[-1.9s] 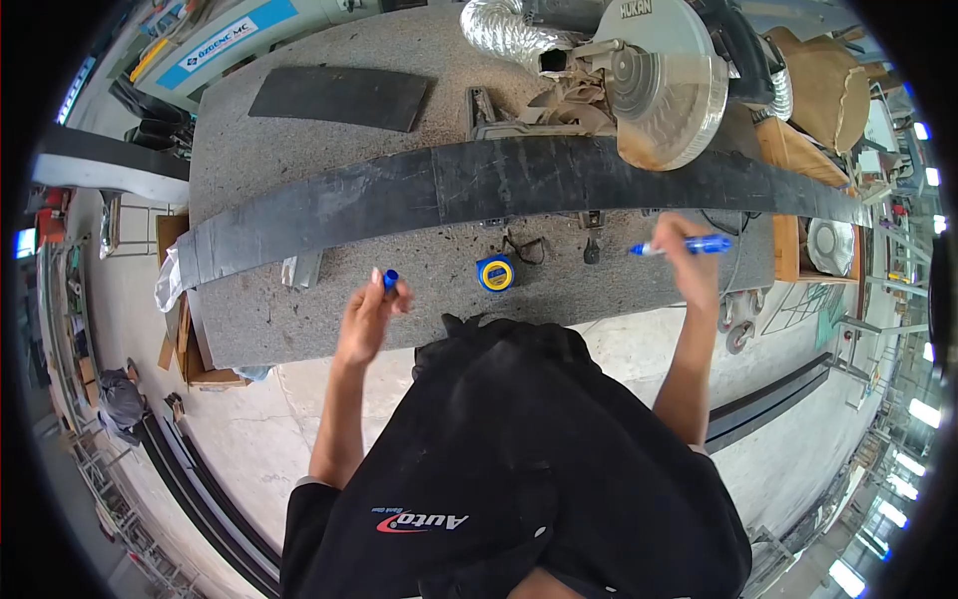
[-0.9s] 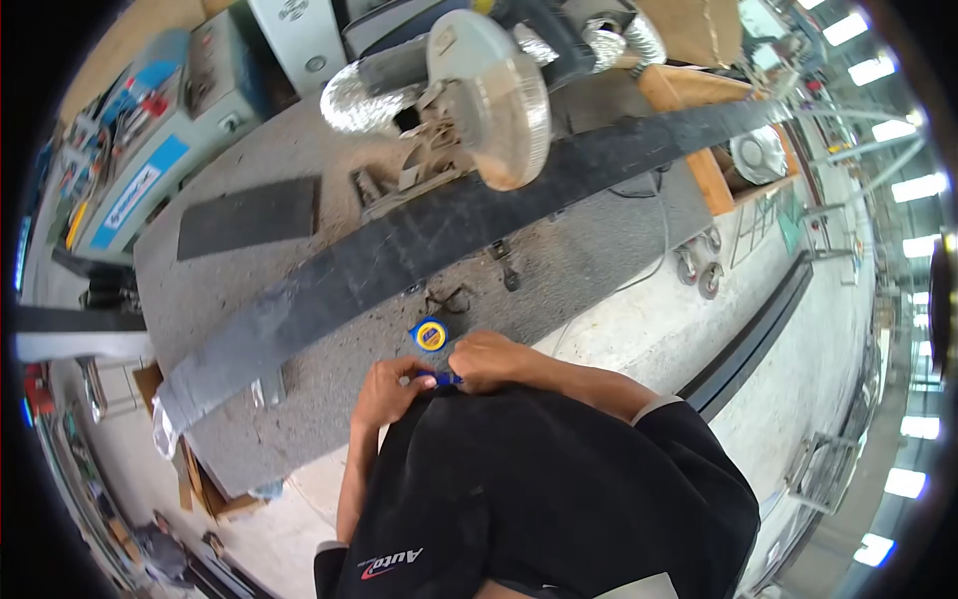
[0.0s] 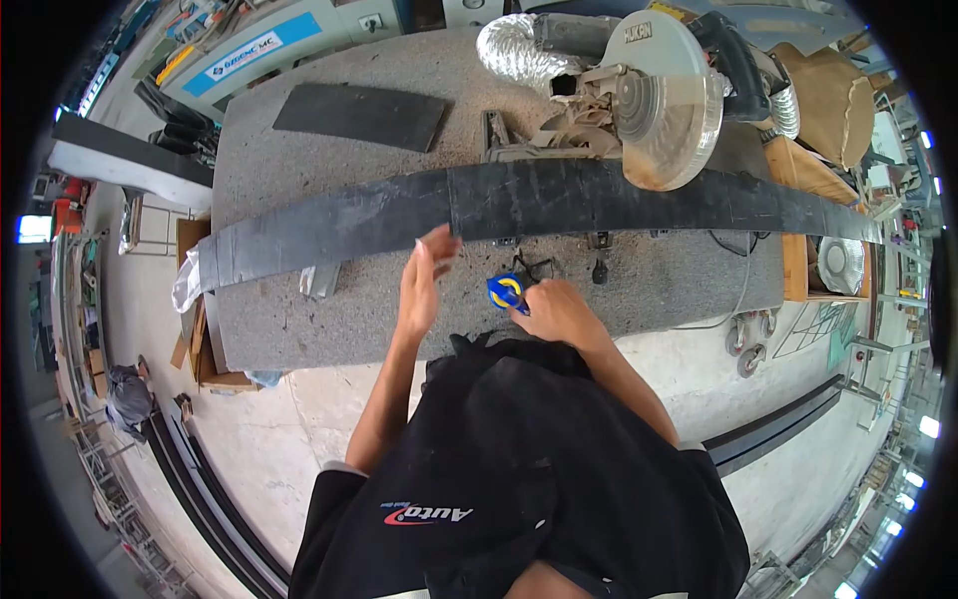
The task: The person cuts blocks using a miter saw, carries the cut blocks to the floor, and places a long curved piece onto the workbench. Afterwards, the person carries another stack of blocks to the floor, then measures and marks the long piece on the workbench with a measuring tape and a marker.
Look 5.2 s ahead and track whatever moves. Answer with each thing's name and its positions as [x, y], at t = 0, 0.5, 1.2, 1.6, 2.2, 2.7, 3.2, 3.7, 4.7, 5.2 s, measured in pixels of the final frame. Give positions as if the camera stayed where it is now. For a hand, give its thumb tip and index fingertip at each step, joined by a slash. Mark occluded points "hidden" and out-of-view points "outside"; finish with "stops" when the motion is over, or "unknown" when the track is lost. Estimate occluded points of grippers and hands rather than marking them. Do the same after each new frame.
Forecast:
blue marker: [519, 305] [497, 330] [502, 302] [516, 300] [511, 300] [619, 317] [582, 315] [629, 312] [614, 282] [578, 302]
blue and yellow tape measure: [504, 291] [504, 291] [504, 291] [500, 293] [511, 301] [603, 324] [580, 317] [616, 313] [606, 282] [570, 297]
left hand: [428, 247]/[448, 231] [490, 279]/[528, 268] [433, 252]/[485, 247] [368, 267]/[384, 267] [483, 294]/[484, 294] [268, 273]/[276, 268] [451, 282]/[476, 297] [317, 255]/[343, 258] [342, 260]/[361, 265] [505, 293]/[502, 305]
right hand: [516, 312]/[537, 309] [513, 327]/[513, 323] [511, 313]/[521, 307] [503, 303]/[496, 280] [480, 328]/[478, 284] [603, 338]/[598, 308] [570, 335]/[570, 311] [616, 327]/[613, 299] [601, 302]/[595, 268] [563, 317]/[571, 275]

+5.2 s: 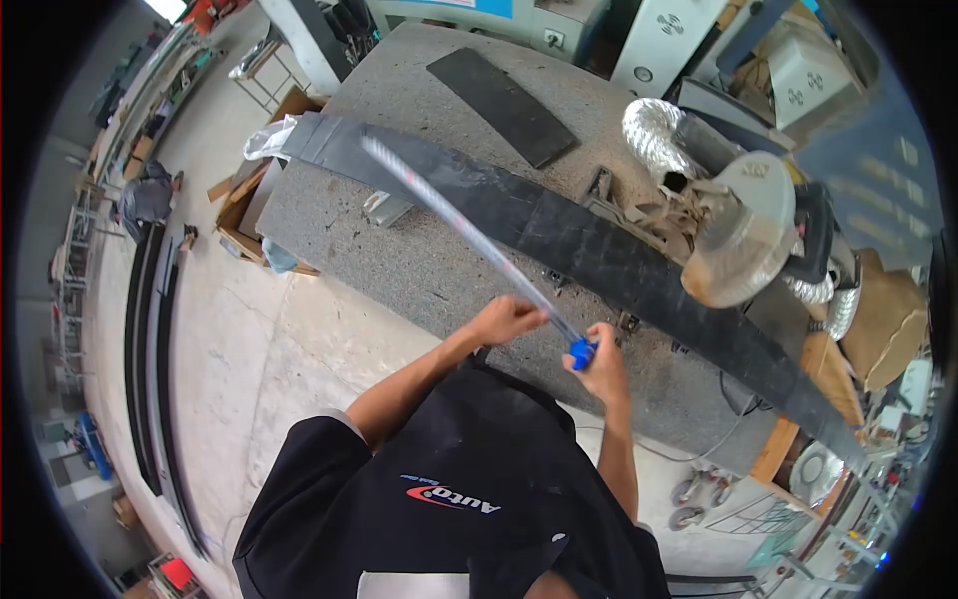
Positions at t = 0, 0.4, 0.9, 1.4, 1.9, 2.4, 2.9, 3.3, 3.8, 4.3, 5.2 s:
blue marker: [585, 356] [552, 364] [549, 323] [530, 170] [556, 153] [576, 138] [535, 169] [469, 190] [378, 220] [418, 298] [544, 335]
blue and yellow tape measure: [579, 352] [563, 350] [545, 348] stops
short black board: [503, 105] [503, 105] [503, 105] [503, 105] [503, 105] [506, 114] [440, 163] [425, 162] stops
left hand: [533, 310]/[523, 320] [459, 362]/[437, 369] [435, 326]/[428, 326] [363, 169]/[374, 184] [419, 72]/[410, 64] [441, 64]/[419, 63] [335, 130]/[322, 132] [306, 146]/[309, 145] [313, 247]/[322, 248] [359, 351]/[353, 349] [302, 441]/[307, 438]
right hand: [565, 361]/[593, 331] [539, 376]/[566, 348] [545, 322]/[557, 310] [519, 156]/[522, 154] [548, 152]/[564, 154] [560, 133]/[572, 142] [512, 152]/[532, 170] [457, 175]/[472, 181] [363, 216]/[371, 207] [404, 289]/[408, 281] [535, 329]/[547, 321]

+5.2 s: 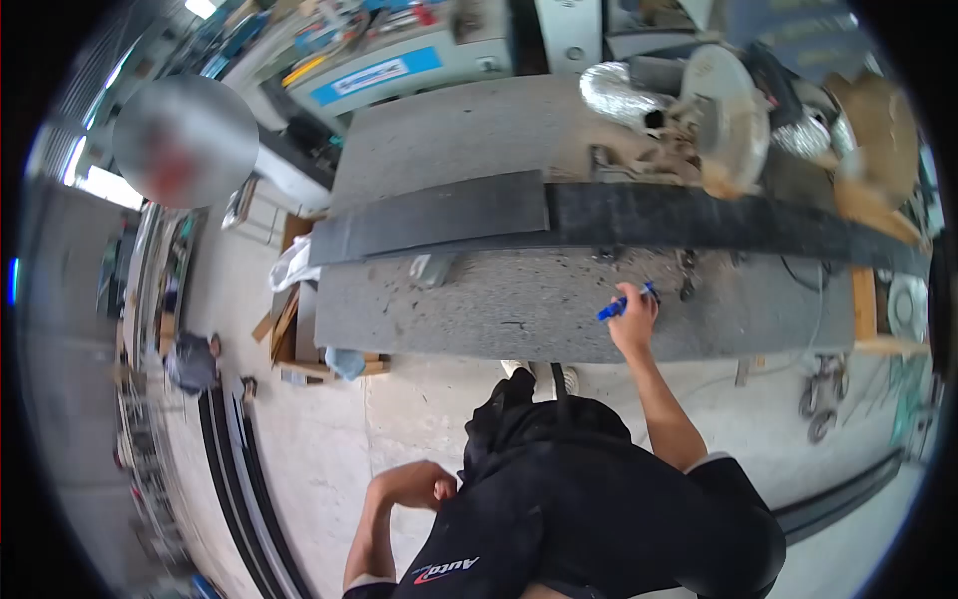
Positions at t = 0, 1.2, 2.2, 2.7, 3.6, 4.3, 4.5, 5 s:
left hand: [445, 501]/[448, 496] [525, 382]/[500, 346] [487, 324]/[424, 328] [482, 321]/[413, 337] [479, 321]/[412, 341] [484, 325]/[416, 333] stops
right hand: [613, 303]/[620, 291] [621, 324]/[625, 308] [613, 321]/[615, 306] [615, 315]/[617, 304] stops

